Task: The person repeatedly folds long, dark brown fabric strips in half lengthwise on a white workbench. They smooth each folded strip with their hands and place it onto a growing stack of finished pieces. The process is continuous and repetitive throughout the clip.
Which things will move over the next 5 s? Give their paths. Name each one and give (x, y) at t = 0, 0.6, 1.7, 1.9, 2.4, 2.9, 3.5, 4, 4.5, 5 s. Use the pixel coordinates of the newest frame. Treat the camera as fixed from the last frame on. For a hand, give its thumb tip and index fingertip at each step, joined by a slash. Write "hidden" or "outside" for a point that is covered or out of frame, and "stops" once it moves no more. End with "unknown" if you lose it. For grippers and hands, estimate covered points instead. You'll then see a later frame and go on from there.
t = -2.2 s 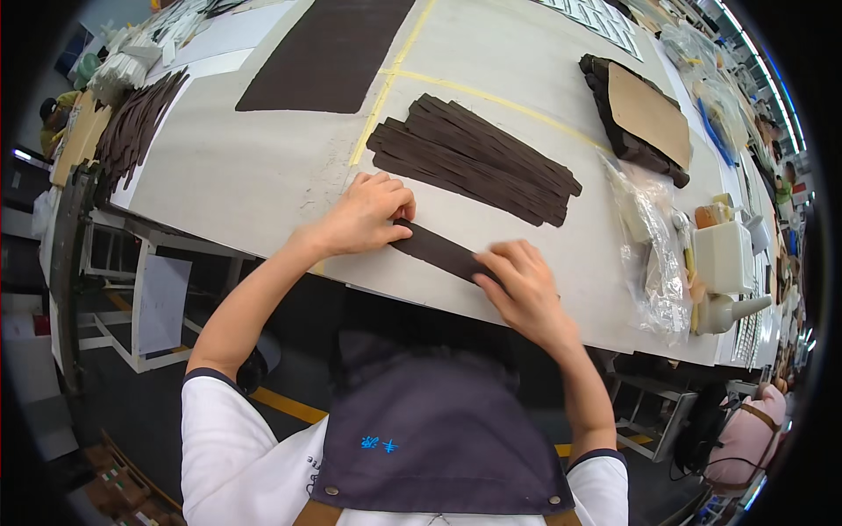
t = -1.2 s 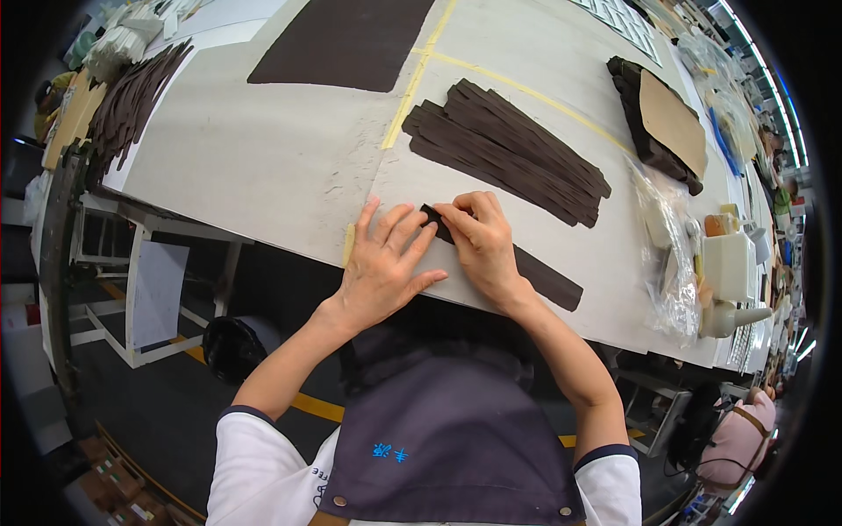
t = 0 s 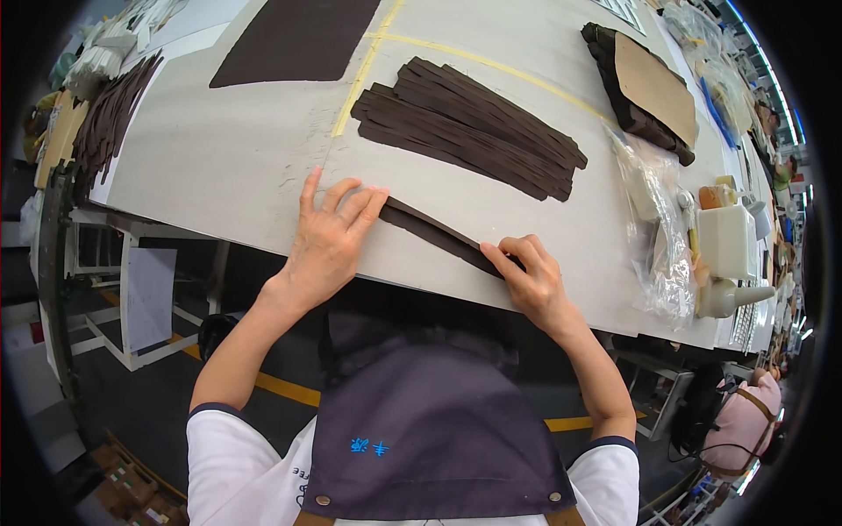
dark brown fabric strip: (445, 237) (455, 245) (477, 257) (461, 247) (467, 252) (468, 252) (456, 245) (456, 242) (459, 238) (459, 233)
left hand: (347, 228)/(381, 190) (346, 237)/(405, 206) (428, 269)/(487, 247) (465, 282)/(517, 259) (488, 292)/(529, 270) (491, 293)/(533, 277) (486, 297)/(520, 271) (304, 161)/(334, 142) (377, 215)/(409, 194) (430, 224)/(433, 206)
right hand: (506, 270)/(487, 243) (503, 280)/(489, 249) (532, 297)/(529, 270) (529, 295)/(529, 270) (557, 310)/(562, 288) (543, 309)/(545, 284) (545, 319)/(549, 289) (557, 316)/(554, 286) (511, 292)/(505, 259) (515, 267)/(513, 237)

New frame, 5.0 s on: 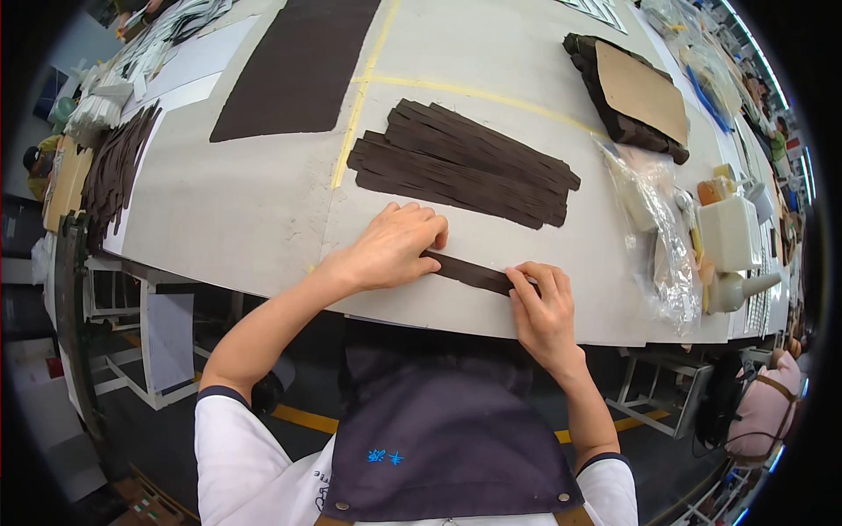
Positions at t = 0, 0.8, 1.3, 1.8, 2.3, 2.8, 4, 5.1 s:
dark brown fabric strip: hidden (285, 128) (286, 129) (459, 265) (472, 275) (468, 263) (473, 271) (455, 272)
left hand: (432, 263)/(433, 246) (251, 122)/(248, 118) (256, 116)/(253, 115) (274, 139)/(268, 129) (428, 267)/(432, 233) (380, 231)/(375, 210) (404, 286)/(389, 245) (383, 273)/(423, 241)
right hand: (517, 295)/(512, 268) (333, 137)/(329, 134) (333, 128)/(326, 125) (551, 311)/(552, 300) (522, 300)/(533, 276) (421, 246)/(419, 231) (406, 257)/(394, 227) (501, 303)/(486, 274)

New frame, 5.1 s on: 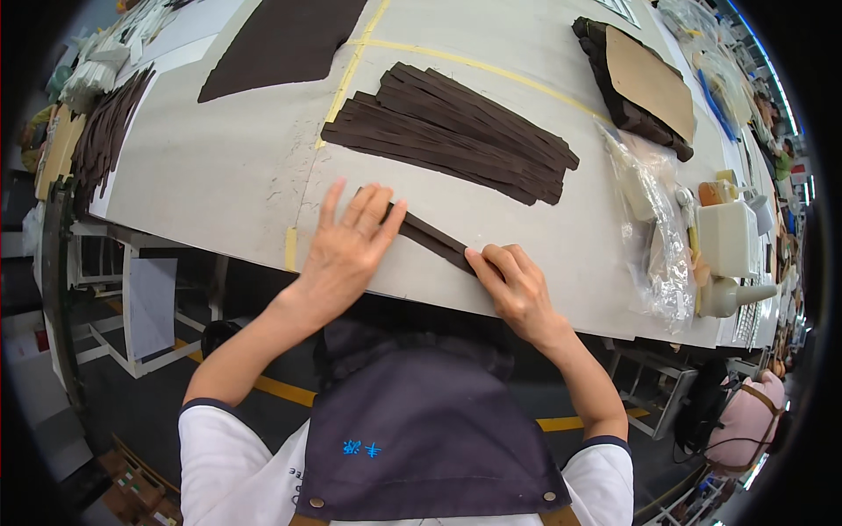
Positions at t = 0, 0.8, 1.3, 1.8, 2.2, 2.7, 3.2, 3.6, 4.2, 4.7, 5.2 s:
dark brown fabric strip: (441, 243) (457, 258) (449, 252) (453, 251) (454, 253) (443, 244) (448, 243) (424, 216) hidden hidden hidden
dark brown fabric strip: hidden hidden hidden hidden hidden hidden hidden hidden (274, 83) (431, 247) (450, 259)
left hand: (365, 239)/(409, 208) (408, 271)/(456, 244) (460, 289)/(499, 269) (479, 298)/(521, 282) (482, 300)/(524, 285) (459, 288)/(492, 264) (411, 217)/(420, 193) (393, 212)/(389, 196) (243, 78)/(241, 78) (292, 109)/(287, 96) (385, 240)/(383, 224)
right hand: (487, 280)/(473, 247) (519, 306)/(514, 279) (520, 308)/(520, 283) (547, 320)/(552, 299) (530, 318)/(534, 292) (536, 325)/(537, 295) (522, 282)/(520, 255) (469, 244)/(457, 215) (325, 83)/(322, 81) (534, 285)/(534, 272) (422, 253)/(420, 230)

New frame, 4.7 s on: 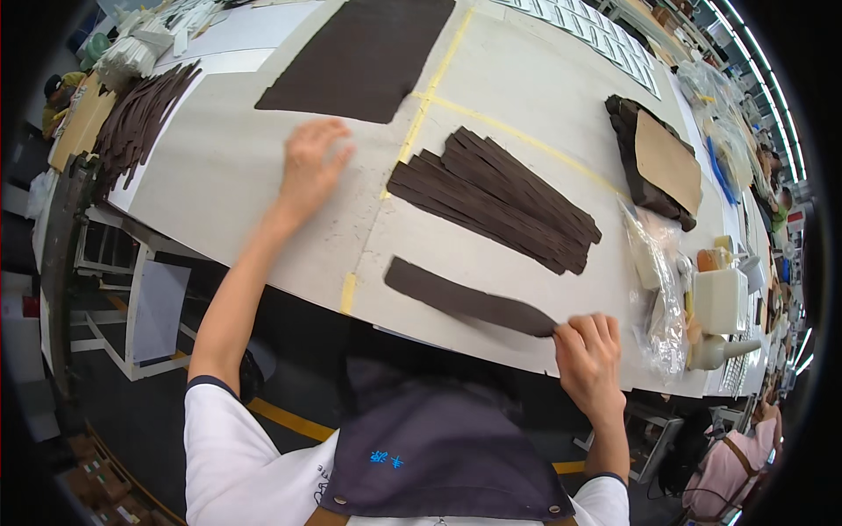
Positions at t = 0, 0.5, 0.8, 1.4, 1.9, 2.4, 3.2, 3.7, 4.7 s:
dark brown fabric strip: (471, 302) (487, 315) (496, 301) (495, 302) (490, 304) (468, 300) (476, 307) (487, 315) (485, 316)
left hand: (350, 149)/(345, 134) (429, 292)/(430, 277) (405, 293)/(405, 265) (428, 322)/(418, 273) (417, 318)/(415, 268) (387, 286)/(415, 252) (402, 299)/(452, 277) (437, 318)/(488, 296) (496, 351)/(530, 333)
right hand: (557, 342)/(560, 331) (463, 307)/(466, 288) (427, 264)/(426, 249) (437, 274)/(426, 253) (425, 283)/(421, 254) (520, 337)/(509, 310) (519, 345)/(511, 317) (538, 355)/(536, 332) (537, 361)/(542, 341)

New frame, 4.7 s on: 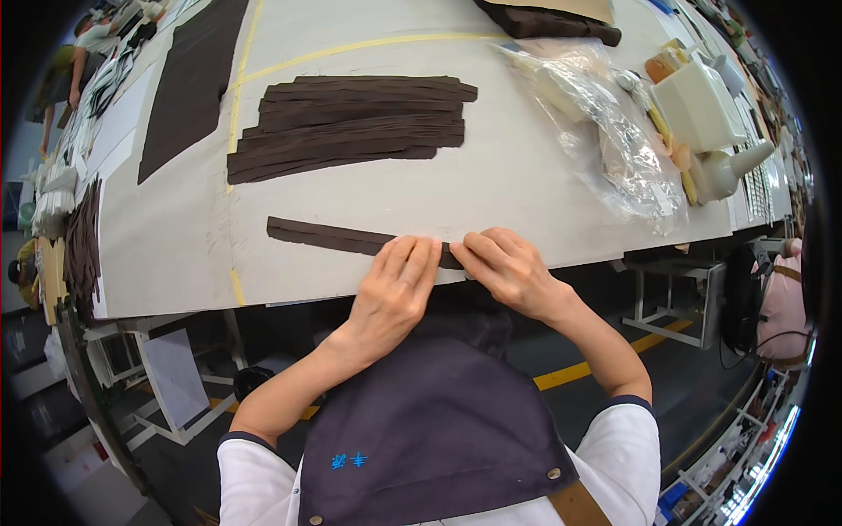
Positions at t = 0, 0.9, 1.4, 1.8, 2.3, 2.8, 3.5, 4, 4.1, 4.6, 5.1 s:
dark brown fabric strip: (378, 245) (374, 242) (366, 239) (344, 234) (342, 228) (321, 204) hidden hidden hidden hidden hidden
dark brown fabric strip: hidden hidden hidden hidden hidden hidden (193, 150) (203, 181) (201, 180) (249, 221) (363, 243)
left hand: (415, 276)/(438, 241) (437, 277)/(457, 242) (261, 246)/(278, 212) (268, 245)/(275, 225) (316, 230)/(306, 213) (286, 205)/(280, 190) (171, 143)/(174, 143) (175, 149)/(175, 149) (173, 149)/(173, 150) (174, 146)/(177, 151) (310, 236)/(299, 219)
right hand: (476, 267)/(460, 243) (506, 276)/(500, 247) (501, 276)/(478, 247) (445, 253)/(414, 231) (364, 229)/(342, 203) (383, 208)/(354, 183) (231, 136)/(224, 136) (297, 210)/(296, 197) (245, 218)/(244, 198) (333, 231)/(317, 221) (457, 264)/(448, 245)

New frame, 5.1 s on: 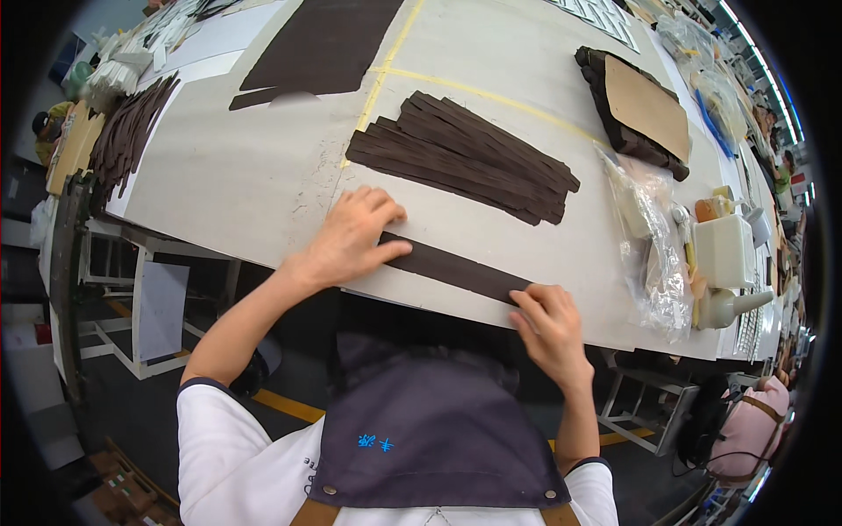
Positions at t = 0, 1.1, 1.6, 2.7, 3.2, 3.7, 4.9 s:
dark brown fabric strip: (450, 268) (464, 256) (462, 259) (444, 261) (450, 265) stops
left hand: (401, 241)/(399, 222) (403, 284)/(384, 233) (393, 278)/(376, 232) (343, 261)/(403, 233) (374, 258)/(414, 234) (411, 279)/(451, 250) (478, 305)/(517, 287)
right hand: (518, 314)/(520, 296) (401, 229)/(389, 215) (398, 242)/(385, 216) (498, 298)/(484, 270) (518, 310)/(505, 280) (522, 312)/(513, 284) (545, 323)/(545, 299)

